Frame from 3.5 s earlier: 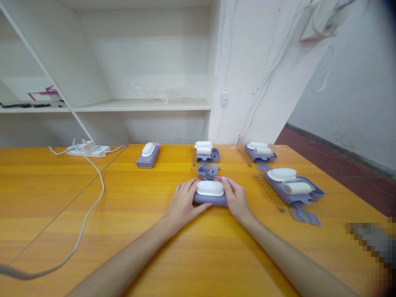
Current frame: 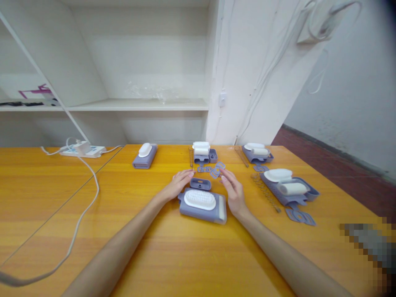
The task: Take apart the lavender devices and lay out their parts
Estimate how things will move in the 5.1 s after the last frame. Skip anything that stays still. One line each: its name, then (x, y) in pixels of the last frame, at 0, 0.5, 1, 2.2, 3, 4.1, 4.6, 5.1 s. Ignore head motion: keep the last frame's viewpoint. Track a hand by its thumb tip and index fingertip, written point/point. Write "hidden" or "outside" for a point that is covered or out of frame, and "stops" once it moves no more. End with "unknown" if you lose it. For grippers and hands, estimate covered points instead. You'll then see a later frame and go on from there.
lavender case with white brush and roller: (203, 205) (203, 205) (203, 205) (205, 207) (196, 186) (186, 181) stops
lavender oblong end cap: (200, 185) (200, 185) (200, 185) (194, 184) (185, 170) stops
flat lavender slotted plate: (217, 171) (218, 172) (216, 174) (213, 181) (214, 183) (209, 185) (207, 187) (206, 186)
long metal coil spring: (205, 170) (205, 168) (211, 171) (234, 173) (234, 174) (232, 176) (232, 179) (229, 183)
left hand: (192, 175)/(197, 172) (193, 171)/(197, 164) (204, 174)/(216, 176) (216, 222)/(213, 197) (203, 192)/(200, 177) (198, 191)/(204, 189) (198, 191)/(203, 188) (202, 193)/(205, 186)
right hand: (223, 178)/(219, 170) (222, 177)/(217, 171) (221, 177)/(213, 176) (224, 175)/(218, 178) (227, 175)/(221, 180) (215, 182)/(210, 182) (212, 185)/(209, 182) (212, 186)/(209, 182)

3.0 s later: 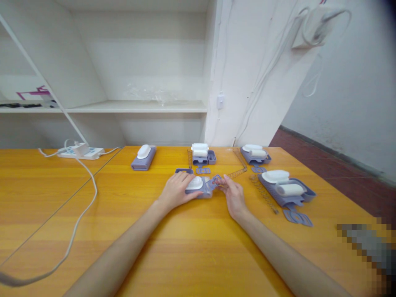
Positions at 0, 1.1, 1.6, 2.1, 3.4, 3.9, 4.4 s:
lavender case with white brush and roller: (195, 187) (184, 182) stops
flat lavender slotted plate: (212, 184) (207, 187) (205, 188) stops
long metal coil spring: (232, 175) (230, 177) (230, 181) (227, 184) (230, 187) (228, 190) (230, 192)
left hand: (201, 193)/(198, 178) (197, 193)/(203, 191) (197, 192)/(202, 190) (200, 194)/(204, 188) stops
right hand: (225, 177)/(219, 181) (214, 183)/(208, 183) (211, 186)/(207, 184) (210, 187)/(207, 183) stops

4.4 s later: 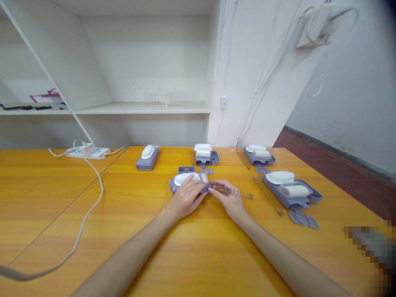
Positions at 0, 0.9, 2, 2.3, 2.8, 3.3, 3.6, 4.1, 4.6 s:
long metal coil spring: (233, 192) (232, 194) (228, 191) (229, 192) (229, 193) (225, 191) (224, 189) (220, 185) (214, 181)

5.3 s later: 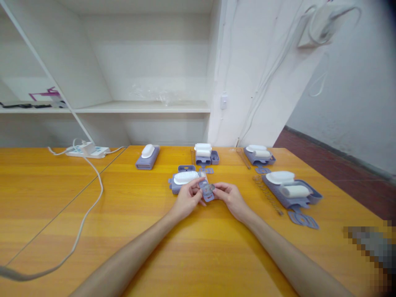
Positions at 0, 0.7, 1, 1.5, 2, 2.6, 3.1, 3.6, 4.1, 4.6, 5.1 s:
long metal coil spring: (212, 187) (212, 180) (215, 181) (204, 179) (209, 180) (208, 186) (206, 180) (222, 184) (220, 181) (223, 169) (226, 167)
left hand: (208, 190)/(206, 178) (208, 192)/(207, 179) (209, 193)/(207, 180) (208, 192)/(206, 180) (209, 196)/(210, 183) (207, 196)/(210, 185) (206, 194)/(208, 181) (206, 192)/(204, 183) (207, 191)/(203, 187) (198, 189)/(198, 188) (194, 184)/(193, 175)
right hand: (213, 190)/(210, 189) (212, 192)/(213, 188) (211, 193)/(214, 188) (212, 192)/(213, 193) (211, 194)/(212, 195) (210, 195)/(213, 196) (212, 191)/(213, 191) (206, 198)/(206, 186) (207, 197)/(206, 188) (211, 190)/(210, 186) (213, 188)/(211, 185)

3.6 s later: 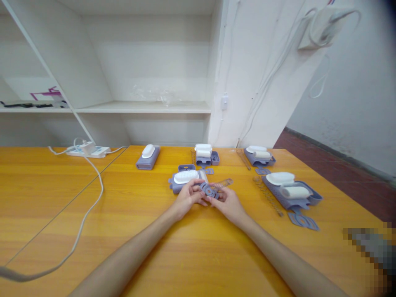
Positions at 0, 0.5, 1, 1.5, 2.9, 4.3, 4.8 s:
lavender case with white brush and roller: (187, 181) (187, 181) (187, 181) (190, 180) (197, 186) stops
flat lavender slotted plate: (210, 191) (213, 193) (213, 190) (215, 190) (219, 200) (227, 181) (225, 181)
long metal coil spring: (222, 185) (221, 182) (223, 170) (227, 168) hidden (218, 181) (214, 179)
left hand: (207, 193)/(204, 183) (207, 191)/(204, 187) (198, 189)/(199, 188) (195, 185)/(194, 175) (196, 186)/(197, 172) (197, 186)/(199, 183) (196, 185)/(197, 183)
right hand: (207, 198)/(206, 187) (207, 197)/(207, 188) (211, 190)/(211, 186) (214, 189)/(211, 186) (211, 197)/(214, 199) (232, 182)/(216, 178) (225, 184)/(215, 195)

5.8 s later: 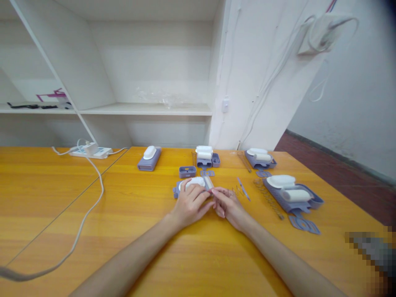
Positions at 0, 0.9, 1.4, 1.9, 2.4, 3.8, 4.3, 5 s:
lavender oblong end cap: (187, 172) (184, 173) (182, 174) (176, 169) (194, 177) (202, 196) stops
flat lavender slotted plate: (244, 189) (246, 194) (244, 195) (244, 196) (242, 200) (248, 193) stops
left hand: (207, 200)/(209, 195) (178, 176)/(181, 176) (181, 174)/(181, 175) (176, 171)/(172, 167) (189, 185)/(183, 172) (203, 190)/(203, 183) (202, 189)/(201, 186) (202, 189)/(201, 187)

